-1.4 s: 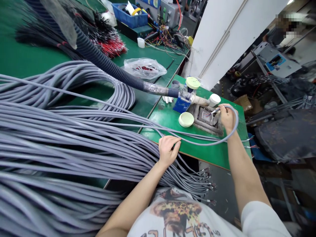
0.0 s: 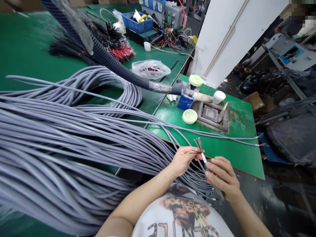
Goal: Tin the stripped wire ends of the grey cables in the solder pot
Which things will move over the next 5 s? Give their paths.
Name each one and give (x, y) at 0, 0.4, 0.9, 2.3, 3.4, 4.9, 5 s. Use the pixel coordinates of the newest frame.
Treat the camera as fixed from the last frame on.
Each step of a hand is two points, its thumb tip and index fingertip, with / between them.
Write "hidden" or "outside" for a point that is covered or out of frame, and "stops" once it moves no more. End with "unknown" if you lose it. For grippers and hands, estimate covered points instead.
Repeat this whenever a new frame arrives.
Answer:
grey cable with stripped ends: (210, 175) (214, 190) (213, 191) (218, 183) (208, 160) (210, 152) (211, 151)
left hand: (199, 149)/(203, 153) (199, 152)/(201, 157) (201, 151)/(197, 151) (199, 153)/(197, 154) (193, 143)/(192, 144) stops
right hand: (209, 179)/(205, 178) (208, 182)/(206, 180) (207, 181)/(205, 179) (201, 152)/(203, 158) (195, 121)/(200, 124) (208, 114)/(214, 116) (211, 114)/(217, 116)

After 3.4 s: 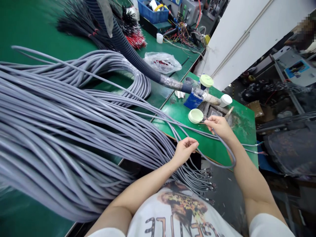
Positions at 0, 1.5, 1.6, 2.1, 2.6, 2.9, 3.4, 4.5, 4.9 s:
grey cable with stripped ends: (212, 162) (212, 153) (213, 153) (210, 150) (209, 149) (214, 150) (220, 164) (220, 182) (220, 181)
left hand: (199, 143)/(197, 144) (197, 142)/(196, 144) (198, 142)/(196, 144) (198, 142)/(196, 144) (198, 142)/(196, 143) (198, 142)/(196, 143) (200, 144)/(198, 145) (203, 150)/(200, 151) (204, 149)/(201, 150)
right hand: (204, 122)/(208, 125) (215, 116)/(221, 119) (218, 117)/(223, 120) (219, 117)/(225, 119) (217, 117)/(223, 118) (222, 115)/(228, 118) (214, 143)/(218, 150) (201, 156)/(203, 160) (205, 151)/(205, 157)

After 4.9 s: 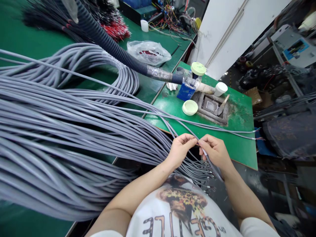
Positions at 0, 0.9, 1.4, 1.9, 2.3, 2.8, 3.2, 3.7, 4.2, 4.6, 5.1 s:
grey cable with stripped ends: (215, 169) (216, 168) (218, 168) (218, 169) (218, 170) (218, 170) (217, 168) (217, 168) (217, 167) (218, 163) (213, 151)
left hand: (198, 140)/(195, 141) (198, 141)/(197, 141) (199, 141)/(197, 141) (198, 142)/(197, 143) (199, 143)/(197, 143) (198, 142)/(196, 143) (197, 140)/(195, 142) (198, 140)/(196, 142) (197, 141)/(196, 142) (199, 141)/(198, 142) (202, 137)/(202, 135)
right hand: (199, 141)/(200, 147) (201, 140)/(201, 146) (200, 142)/(201, 148) (200, 142)/(201, 149) (200, 145)/(202, 151) (197, 147)/(200, 148) (199, 142)/(199, 145) (200, 142)/(202, 142) (200, 141)/(201, 144) (202, 138)/(202, 140) (214, 119)/(216, 122)

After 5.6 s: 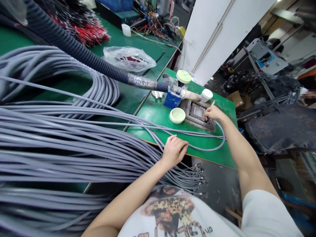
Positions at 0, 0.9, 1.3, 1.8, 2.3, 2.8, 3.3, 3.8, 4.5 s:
grey cable with stripped ends: (200, 149) (200, 147) (204, 156) (213, 185) (221, 211) (208, 206) (193, 199) hidden hidden
grey cable with stripped ends: (195, 134) (195, 134) (195, 134) (195, 134) (195, 134) (213, 146) (194, 167) (199, 172) (196, 167)
left hand: (187, 146)/(188, 145) (186, 146)/(189, 144) (186, 146)/(189, 145) (187, 147)/(189, 146) (194, 140)/(195, 138) (210, 151)/(207, 150) (192, 160)/(191, 160) (195, 167)/(193, 165) (191, 160)/(190, 161)

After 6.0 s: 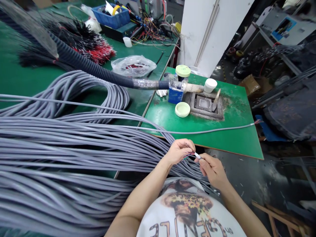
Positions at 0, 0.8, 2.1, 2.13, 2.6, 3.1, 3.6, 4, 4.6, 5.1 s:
grey cable with stripped ends: (200, 158) (206, 157) (208, 148) (208, 147) (208, 155) (208, 148) (207, 148) (216, 147) (216, 147) (208, 146)
left hand: (194, 151)/(192, 152) (197, 149)/(194, 149) (196, 145)/(195, 145) (196, 144)/(195, 144) (188, 133)/(188, 130) (189, 139)/(192, 136) stops
right hand: (200, 161)/(195, 163) (199, 156)/(199, 144) (199, 146)/(201, 147) (199, 144)/(202, 145) (192, 120)/(195, 120) (186, 104)/(188, 104) (189, 102)/(190, 101) (210, 100)/(211, 99) (209, 101)/(210, 100) (189, 102)/(192, 102)

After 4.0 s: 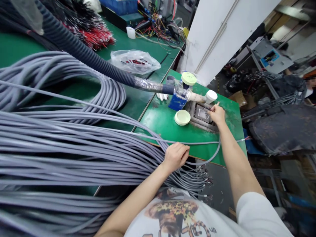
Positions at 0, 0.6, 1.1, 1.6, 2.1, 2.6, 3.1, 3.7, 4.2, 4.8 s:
grey cable with stripped ends: (210, 160) (210, 159) (206, 161) (206, 160) (210, 160) (211, 160) (213, 166) (205, 156) (206, 161) (201, 156)
left hand: (187, 152)/(191, 149) (187, 152)/(191, 149) (187, 152)/(190, 149) (188, 152)/(190, 149) (187, 151)/(190, 150) (188, 152)/(191, 149) (198, 144)/(198, 140) (194, 149)/(199, 151) (203, 159)/(206, 157) (199, 159)/(201, 158)
right hand: (209, 112)/(211, 112) (208, 112)/(209, 112) (192, 112)/(194, 112) (192, 112)/(193, 111) (208, 112)/(210, 111) (208, 112)/(212, 112) (199, 141)/(205, 141) (199, 159)/(196, 159) (204, 154)/(203, 153) (198, 153)/(197, 149)

